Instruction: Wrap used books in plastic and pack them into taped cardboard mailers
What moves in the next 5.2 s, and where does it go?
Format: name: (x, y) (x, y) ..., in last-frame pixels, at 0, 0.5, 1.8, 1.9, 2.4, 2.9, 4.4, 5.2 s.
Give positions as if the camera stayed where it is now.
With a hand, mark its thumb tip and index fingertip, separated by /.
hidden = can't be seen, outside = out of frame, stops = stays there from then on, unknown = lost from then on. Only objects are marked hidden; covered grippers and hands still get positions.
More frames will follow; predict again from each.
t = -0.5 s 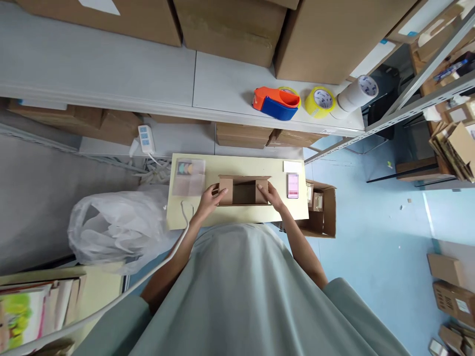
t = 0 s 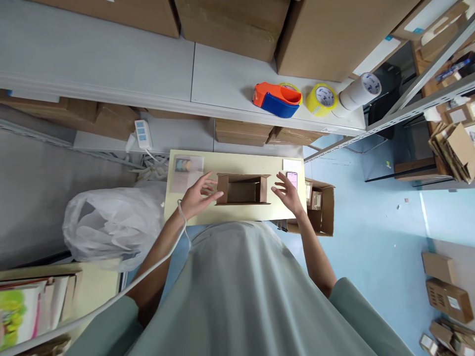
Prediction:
orange and blue tape dispenser: (278, 99) (278, 99) (278, 99) (278, 99) (278, 99) (278, 99) (257, 157) (251, 190)
left hand: (222, 193)/(213, 172) (230, 202)/(219, 170) (235, 188)/(230, 182) (234, 186)/(230, 182) (231, 182)/(230, 181) (231, 183)/(229, 182) (207, 168)/(206, 152) (213, 192)/(219, 192)
right hand: (271, 187)/(277, 170) (258, 204)/(264, 172) (270, 188)/(266, 184) (271, 186)/(267, 184) (271, 184)/(269, 184) (271, 184)/(269, 185) (251, 171)/(261, 160) (249, 206)/(254, 188)

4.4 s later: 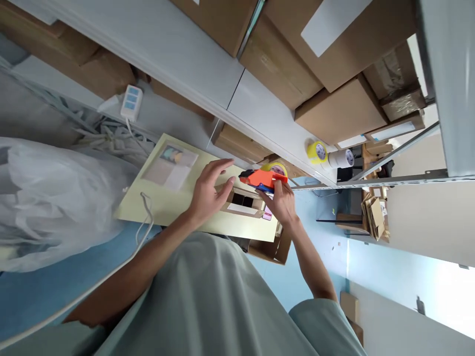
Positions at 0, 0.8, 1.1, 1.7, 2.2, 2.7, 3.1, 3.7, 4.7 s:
orange and blue tape dispenser: (265, 180) (247, 206) (239, 207) (254, 209) (245, 199) (243, 199) (243, 200) (246, 203) (257, 207)
left hand: (234, 178)/(238, 164) (223, 199)/(223, 200) (215, 199)/(213, 202) (203, 198)/(204, 202) (218, 194)/(213, 198) (217, 199)/(217, 198) (226, 207)/(224, 184) (227, 202)/(231, 193) (225, 203)/(216, 188)
right hand: (256, 189)/(267, 183) (243, 221)/(252, 205) (238, 221)/(247, 207) (245, 214)/(265, 215) (240, 200)/(263, 204) (238, 201)/(259, 205) (238, 202)/(258, 205) (242, 204)/(261, 207) (253, 206)/(259, 206)

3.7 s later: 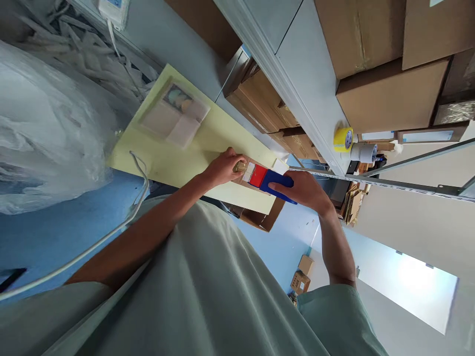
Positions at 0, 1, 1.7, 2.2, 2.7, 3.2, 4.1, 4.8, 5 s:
small brown cardboard mailer box: (249, 172) (244, 172) (247, 173) (255, 176) (258, 178) (260, 180) (256, 180) stops
orange and blue tape dispenser: (272, 182) (269, 184) (273, 186) (298, 201) (282, 196) (277, 194) (312, 165) (320, 109) (320, 110)
left hand: (239, 173)/(245, 164) (237, 174)/(229, 155) (241, 165)/(234, 165) (244, 164)/(237, 166) (246, 166)/(238, 169) (246, 167)/(239, 169) (279, 150)/(278, 141) (297, 138)/(301, 134) (257, 149)/(257, 144)
right hand: (268, 182)/(284, 189) (266, 183)/(270, 182) (272, 186)/(271, 184) (296, 199)/(299, 205) (281, 195)/(282, 194) (275, 194)/(276, 195) (307, 170)/(308, 172) (317, 119)/(323, 108) (315, 142)/(324, 132)

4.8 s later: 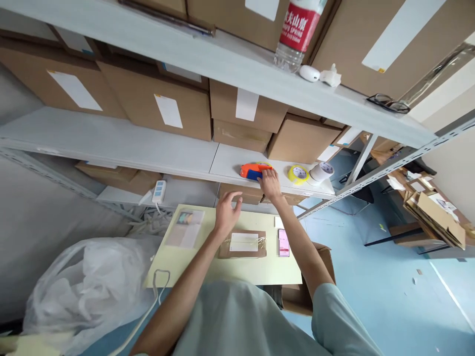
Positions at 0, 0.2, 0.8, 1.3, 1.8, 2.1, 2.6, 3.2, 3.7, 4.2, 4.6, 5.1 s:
small brown cardboard mailer box: (243, 243) (243, 243) (245, 245) (247, 237) (243, 242) (242, 242) (242, 241) (241, 240) (240, 243) (240, 245) (256, 245) (256, 245)
left hand: (239, 199)/(241, 195) (227, 220)/(228, 216) (233, 241)/(226, 241) (226, 246)/(225, 245) (215, 262)/(220, 255) (216, 251)/(221, 237) (218, 250)/(225, 240) (217, 243)/(220, 244) (226, 243)/(221, 240) (222, 241)/(217, 244) (209, 235)/(206, 235) (195, 226)/(180, 228)
right hand: (260, 177)/(260, 169) (268, 190)/(272, 179) (258, 243)/(264, 241) (268, 244)/(266, 239) (261, 262)/(258, 260) (264, 247)/(263, 246) (260, 248)/(259, 244) (271, 242)/(262, 247) (267, 239)/(266, 244) (270, 241)/(269, 252) (275, 241)/(277, 242) (268, 246)/(276, 243)

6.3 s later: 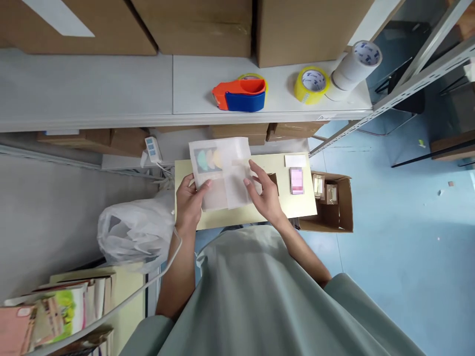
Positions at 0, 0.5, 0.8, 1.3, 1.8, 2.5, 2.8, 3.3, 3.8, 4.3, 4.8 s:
small brown cardboard mailer box: (272, 183) (272, 183) (272, 183) (243, 187) (247, 192) (252, 194) (252, 192) (253, 191) (252, 190) (252, 193) (253, 196)
plastic-wrapped book: (222, 173) (254, 179) (259, 185) (248, 177) (239, 189) (244, 194) (249, 193) (253, 191) (253, 191) hidden hidden
left hand: (210, 181)/(202, 173) (244, 185)/(235, 178) (252, 190)/(243, 181) (232, 200)/(232, 192) (232, 208)/(238, 205) (235, 208)/(239, 205) (238, 205)/(239, 207) (237, 206)/(226, 188) (241, 199)/(222, 181) (236, 194)/(235, 187) (233, 196)/(233, 192)
right hand: (245, 182)/(248, 159) (270, 179)/(274, 160) (276, 177)/(276, 164) (258, 171)/(251, 160) (252, 186)/(238, 185) (251, 194)/(242, 192) (266, 192)/(258, 190) (271, 179)/(269, 177) (270, 179)/(272, 182) (273, 190)/(274, 189) (271, 193)/(273, 193)

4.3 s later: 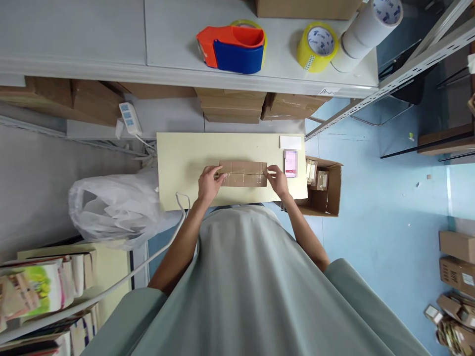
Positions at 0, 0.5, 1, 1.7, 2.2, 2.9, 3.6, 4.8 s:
orange and blue tape dispenser: (232, 48) (232, 48) (232, 48) (232, 48) (232, 48) (232, 47) (216, 134) (211, 175)
left hand: (225, 173)/(224, 166) (222, 175)/(221, 171) (222, 177)/(221, 174) (225, 173)/(221, 167) (222, 174)/(219, 171) (194, 115)/(205, 112) (143, 150)/(145, 133) (172, 177)/(185, 176)
right hand: (265, 170)/(266, 170) (263, 174)/(264, 174) (263, 176)/(264, 174) (259, 171)/(263, 171) (256, 171)/(259, 169) (228, 58)/(240, 39) (215, 150)/(225, 136) (216, 188)/(220, 169)

